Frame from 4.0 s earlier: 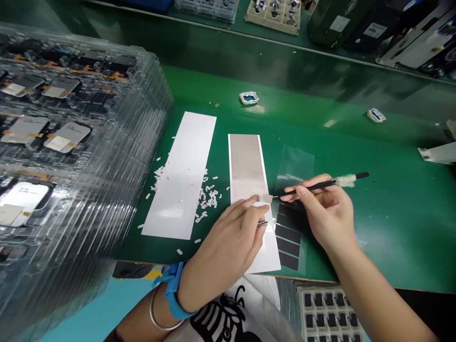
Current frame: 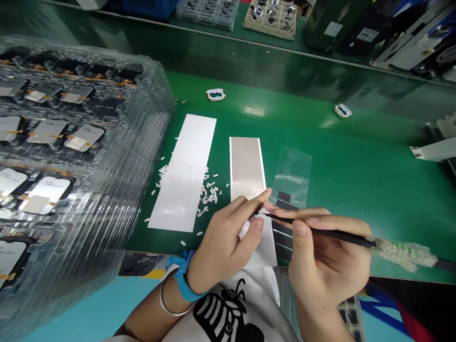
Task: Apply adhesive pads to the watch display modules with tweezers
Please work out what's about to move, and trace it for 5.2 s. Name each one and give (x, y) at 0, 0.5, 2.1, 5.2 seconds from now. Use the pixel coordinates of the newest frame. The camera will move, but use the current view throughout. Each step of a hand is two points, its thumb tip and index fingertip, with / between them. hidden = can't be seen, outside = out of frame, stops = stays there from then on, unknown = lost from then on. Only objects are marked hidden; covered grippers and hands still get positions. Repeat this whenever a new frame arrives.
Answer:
black tweezers with taped grip: (353, 238) (353, 243) (347, 247) hidden
watch display module: (256, 212) (257, 212) (257, 214) (236, 194)
left hand: (262, 217)/(273, 187) (261, 217)/(272, 188) (259, 218)/(274, 190) (217, 237)/(222, 197)
right hand: (292, 223)/(313, 224) (289, 223)/(309, 227) (287, 227)/(307, 227) (244, 223)/(244, 196)

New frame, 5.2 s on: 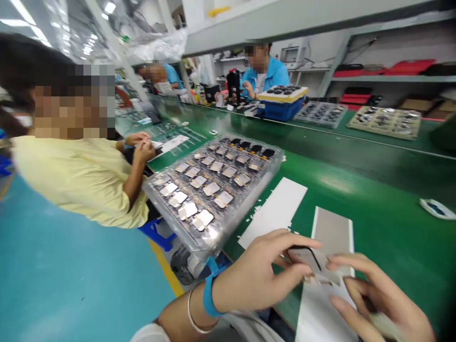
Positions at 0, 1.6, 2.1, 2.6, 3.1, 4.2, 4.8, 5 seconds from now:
black tweezers with taped grip: hidden hidden (346, 251) (344, 264) (342, 266) (417, 303) outside outside
watch display module: (308, 262) (209, 148) stops
watch display module: (225, 141) (286, 239) (293, 246) (292, 250) (292, 251) (341, 303) (318, 272) (320, 279)
beige adhesive pad: hidden hidden hidden hidden hidden (340, 272) (348, 281) (332, 275)
left hand: (312, 274)/(321, 249) (303, 250)/(296, 239) (303, 247)/(298, 245) (300, 247)/(295, 247) (299, 246)/(299, 247) (333, 311)/(342, 312) (330, 269)/(327, 268) (327, 262)/(326, 266)

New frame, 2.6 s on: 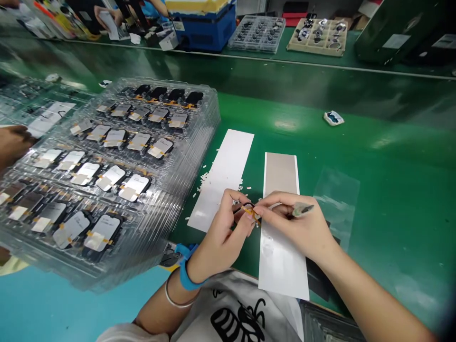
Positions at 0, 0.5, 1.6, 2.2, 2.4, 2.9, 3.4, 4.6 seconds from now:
black tweezers with taped grip: (294, 211) (292, 213) (350, 215) (404, 261) (386, 266) (379, 260) outside (437, 252)
watch display module: (246, 211) (246, 212) (293, 247) (272, 223) (275, 228) (279, 227) (283, 231) (319, 247)
black adhesive pad: hidden hidden hidden (327, 222) (327, 222) (327, 222) (327, 222) (346, 226)
beige adhesive pad: hidden hidden (291, 212) (298, 227) (283, 228) (282, 227) hidden hidden
left hand: (250, 209)/(246, 209) (249, 208)/(250, 208) (288, 250)/(295, 247) (281, 220)/(279, 219) (277, 216)/(278, 218) (279, 217)/(281, 217) (297, 231)/(288, 228) (320, 251)/(328, 249)
right hand: (254, 207)/(255, 213) (255, 208)/(256, 214) (314, 209)/(318, 212) (358, 235)/(371, 242) (339, 240)/(352, 248) (337, 235)/(352, 245) (393, 240)/(415, 251) (386, 228)/(392, 235)

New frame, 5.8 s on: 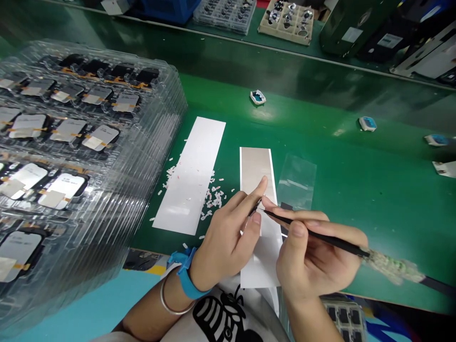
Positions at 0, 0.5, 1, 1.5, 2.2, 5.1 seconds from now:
black tweezers with taped grip: (353, 249) (347, 251) (345, 248) (338, 244) (336, 248) (294, 229)
left hand: (260, 213)/(269, 177) (257, 213)/(268, 178) (259, 214)/(269, 179) (255, 216)/(267, 181) (255, 216)/(267, 179) (64, 41)/(66, 29)
right hand: (288, 221)/(311, 225) (283, 223)/(305, 227) (284, 223)/(304, 227) (290, 222)/(310, 225) (291, 225)/(308, 231) (280, 223)/(285, 229)

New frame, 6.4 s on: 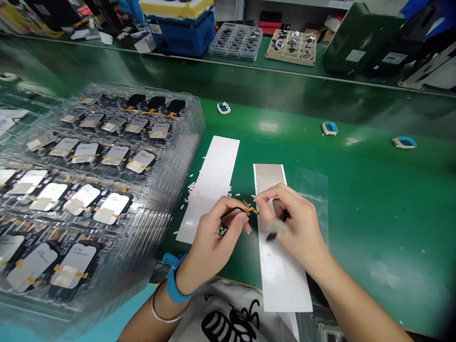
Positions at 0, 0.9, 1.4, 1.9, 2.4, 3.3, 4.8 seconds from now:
black tweezers with taped grip: (276, 228) (286, 209) (277, 212) (279, 258) (290, 214) (286, 216) (292, 215)
watch display module: (234, 215) (238, 218) (237, 218) (239, 220) stops
left hand: (243, 212)/(246, 214) (241, 213)/(240, 215) (244, 212)/(239, 212) (244, 214)/(243, 213) (246, 219)/(246, 216) stops
right hand: (258, 201)/(257, 207) (243, 214)/(247, 223) (249, 211)/(252, 220) (257, 230)/(251, 232) (251, 222)/(252, 225) (248, 219)/(256, 227) (254, 220)/(252, 223)

